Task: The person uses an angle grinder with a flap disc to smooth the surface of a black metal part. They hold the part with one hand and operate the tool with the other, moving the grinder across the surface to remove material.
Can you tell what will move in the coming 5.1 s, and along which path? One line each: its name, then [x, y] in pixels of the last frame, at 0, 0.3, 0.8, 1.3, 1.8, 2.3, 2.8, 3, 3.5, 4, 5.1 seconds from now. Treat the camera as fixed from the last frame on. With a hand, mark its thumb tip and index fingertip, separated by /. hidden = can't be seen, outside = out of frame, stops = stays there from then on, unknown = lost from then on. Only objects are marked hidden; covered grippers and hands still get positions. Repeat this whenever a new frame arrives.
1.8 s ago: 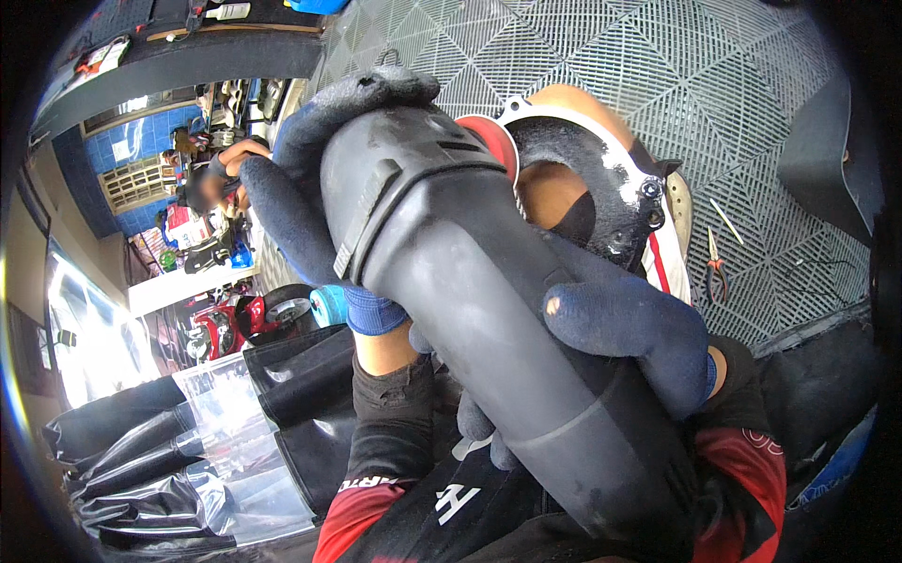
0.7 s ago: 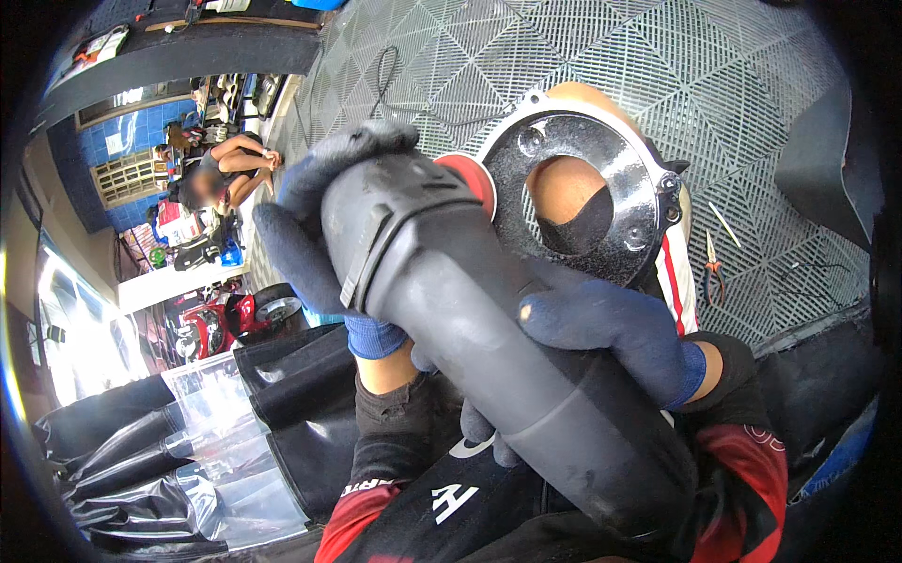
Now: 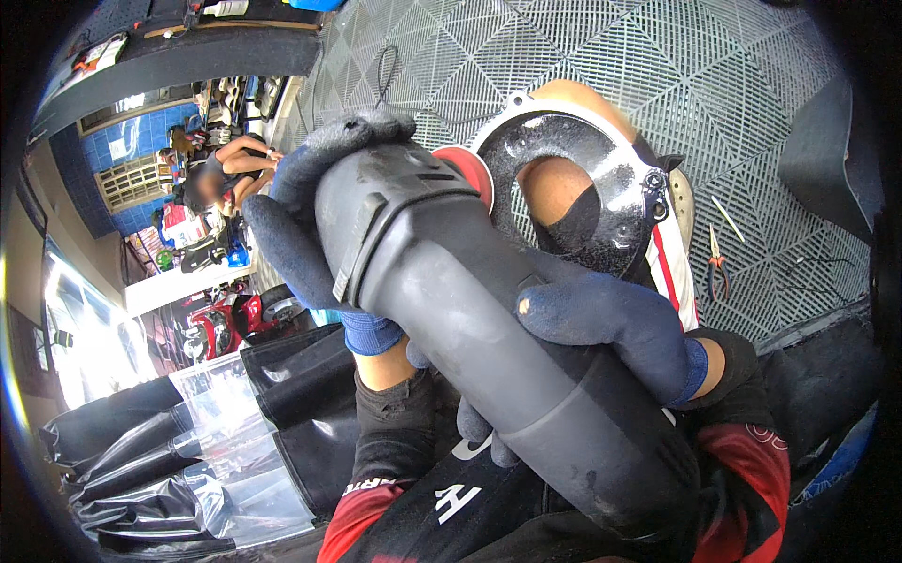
dark gray angle grinder: [496, 334] [497, 326] [490, 334] [483, 343] [482, 334] [469, 349] [460, 354] [460, 348] [458, 364] [473, 351] [461, 360]
left hand: [237, 216]/[329, 138] [222, 208]/[335, 121] [229, 222]/[336, 141] [238, 242]/[330, 162] [237, 224]/[313, 142] [241, 261]/[328, 179] [248, 276]/[330, 196] [240, 260]/[309, 191] [253, 283]/[327, 216] [251, 263]/[313, 188] [251, 279]/[320, 202]

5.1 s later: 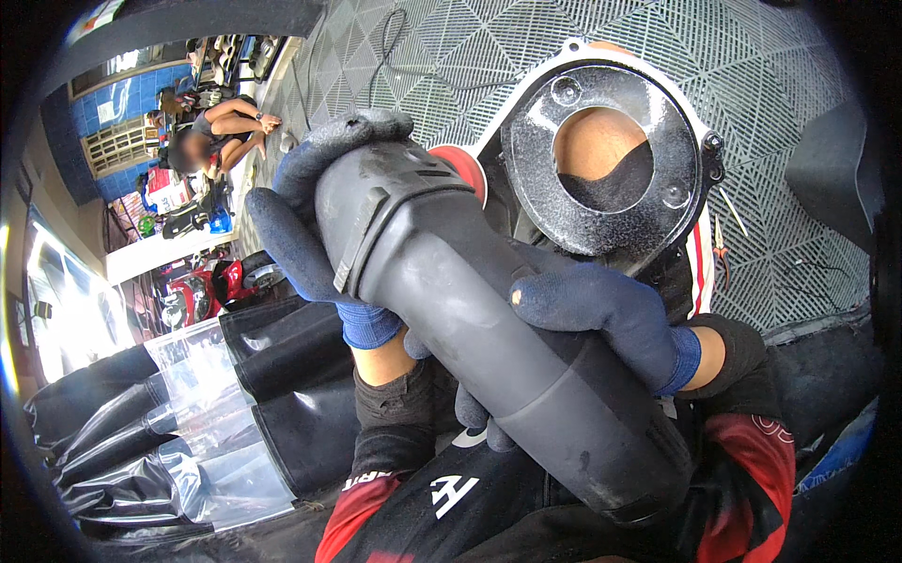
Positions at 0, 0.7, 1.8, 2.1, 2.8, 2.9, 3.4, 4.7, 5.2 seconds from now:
dark gray angle grinder: [490, 322] [486, 328] [488, 326] [489, 332] [487, 335] [484, 339] [488, 333] [473, 341] [474, 340]
left hand: [242, 217]/[339, 125] [242, 231]/[333, 149] [239, 210]/[337, 134] [245, 224]/[330, 148] [246, 252]/[329, 166] [249, 258]/[329, 177] [241, 232]/[344, 152] [244, 255]/[339, 177] [249, 258]/[337, 184]

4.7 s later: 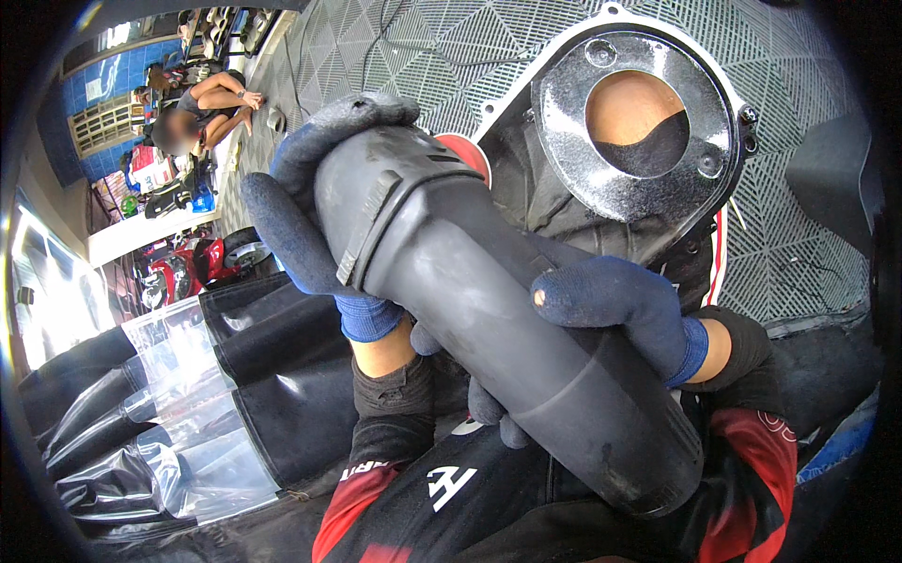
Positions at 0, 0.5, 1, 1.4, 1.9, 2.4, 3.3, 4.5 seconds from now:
dark gray angle grinder: [500, 312] [495, 312] [491, 314] [486, 315] [487, 313] [472, 318] [478, 325] [463, 335]
left hand: [228, 209]/[349, 118] [233, 213]/[345, 126] [233, 213]/[335, 133] [234, 220]/[337, 137] [234, 222]/[336, 135] [237, 233]/[332, 151] [248, 234]/[317, 160] [246, 252]/[324, 180]

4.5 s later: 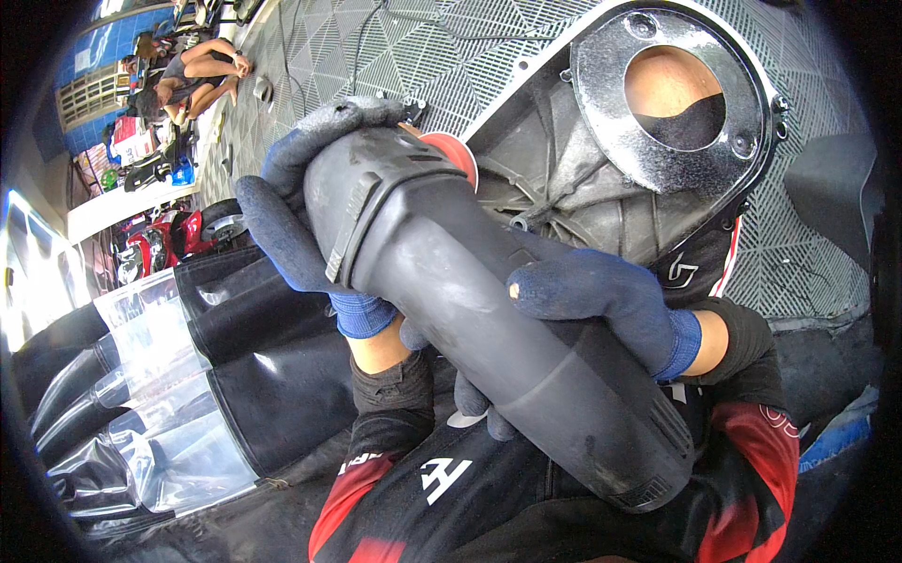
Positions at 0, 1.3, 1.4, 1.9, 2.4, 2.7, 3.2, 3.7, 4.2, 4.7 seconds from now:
dark gray angle grinder: [486, 308] [483, 309] [485, 308] [482, 311] [478, 313] [478, 312] [470, 311] [468, 309] [476, 309] [467, 313]
right hand: [517, 285]/[454, 300] [515, 283]/[449, 318] [516, 283]/[449, 319] [505, 288]/[442, 318] unknown

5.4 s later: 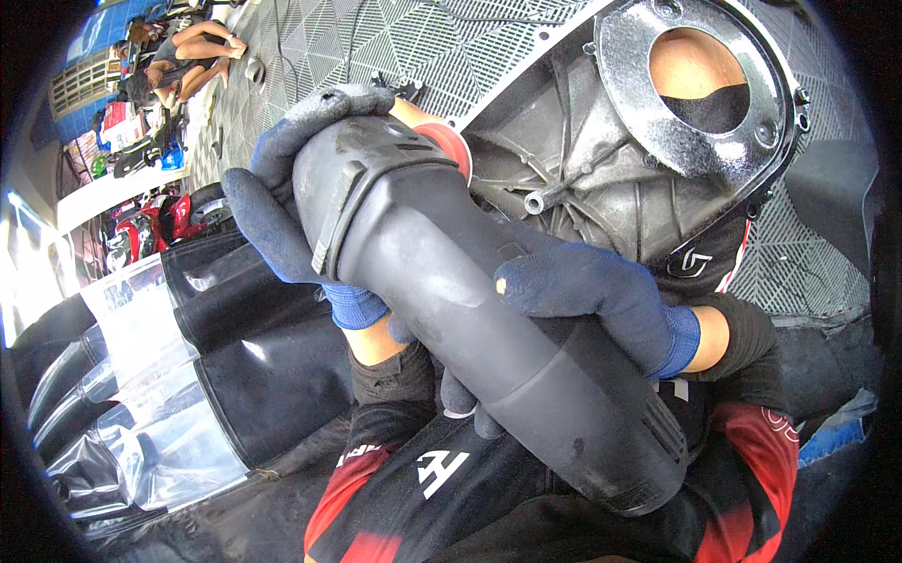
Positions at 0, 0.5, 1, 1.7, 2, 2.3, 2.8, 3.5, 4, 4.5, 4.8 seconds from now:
dark gray angle grinder: [476, 303] [475, 306] [477, 308] [473, 306] [479, 299] [470, 308] [472, 306] [469, 306] [457, 316] [462, 318] [455, 326]
left hand: [215, 196]/[323, 106] [217, 202]/[318, 114] [220, 220]/[315, 124] [218, 209]/[315, 117] [215, 196]/[321, 101] [219, 216]/[313, 126] [216, 204]/[321, 124] [220, 215]/[325, 128] [230, 237]/[301, 161] [232, 233]/[320, 154] [238, 251]/[310, 172]
right hand: [503, 281]/[437, 317] [500, 279]/[432, 322] [503, 284]/[435, 314] [499, 288]/[432, 308] [510, 289]/[442, 305] [500, 300]/[437, 291] [504, 287]/[440, 317] [512, 289]/[447, 326] [484, 298]/[437, 329] [491, 297]/[441, 338] [484, 304]/[440, 332]

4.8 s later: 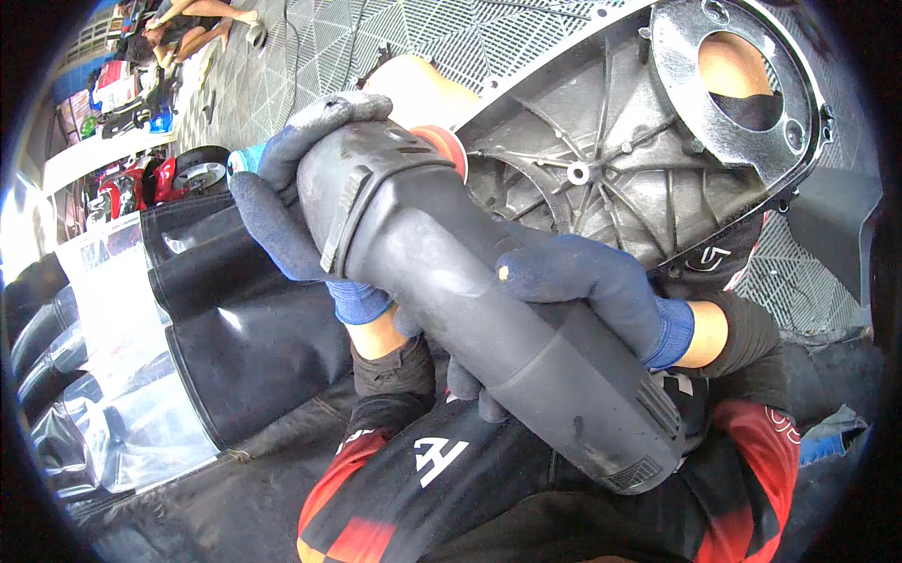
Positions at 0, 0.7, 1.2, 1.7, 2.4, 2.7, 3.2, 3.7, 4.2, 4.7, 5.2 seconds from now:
dark gray angle grinder: [478, 297] [474, 297] [496, 289] [469, 304] [500, 290] [475, 301] [477, 300] [458, 310] [468, 307] [472, 302] [452, 312]
left hand: [228, 197]/[328, 111] [229, 206]/[320, 119] [229, 179]/[343, 85] [233, 214]/[318, 133] [238, 167]/[356, 80] [234, 206]/[326, 125] [230, 204]/[325, 118] [236, 233]/[306, 154] [228, 221]/[318, 136] [227, 207]/[304, 128] [232, 237]/[296, 160]
right hand: [519, 271]/[452, 306] [496, 275]/[431, 296] [549, 269]/[456, 306] [492, 289]/[431, 298] [555, 270]/[468, 303] [499, 280]/[438, 306] [511, 285]/[444, 305] [473, 292]/[422, 302] [488, 287]/[431, 308] [503, 278]/[441, 316] [461, 291]/[411, 308]

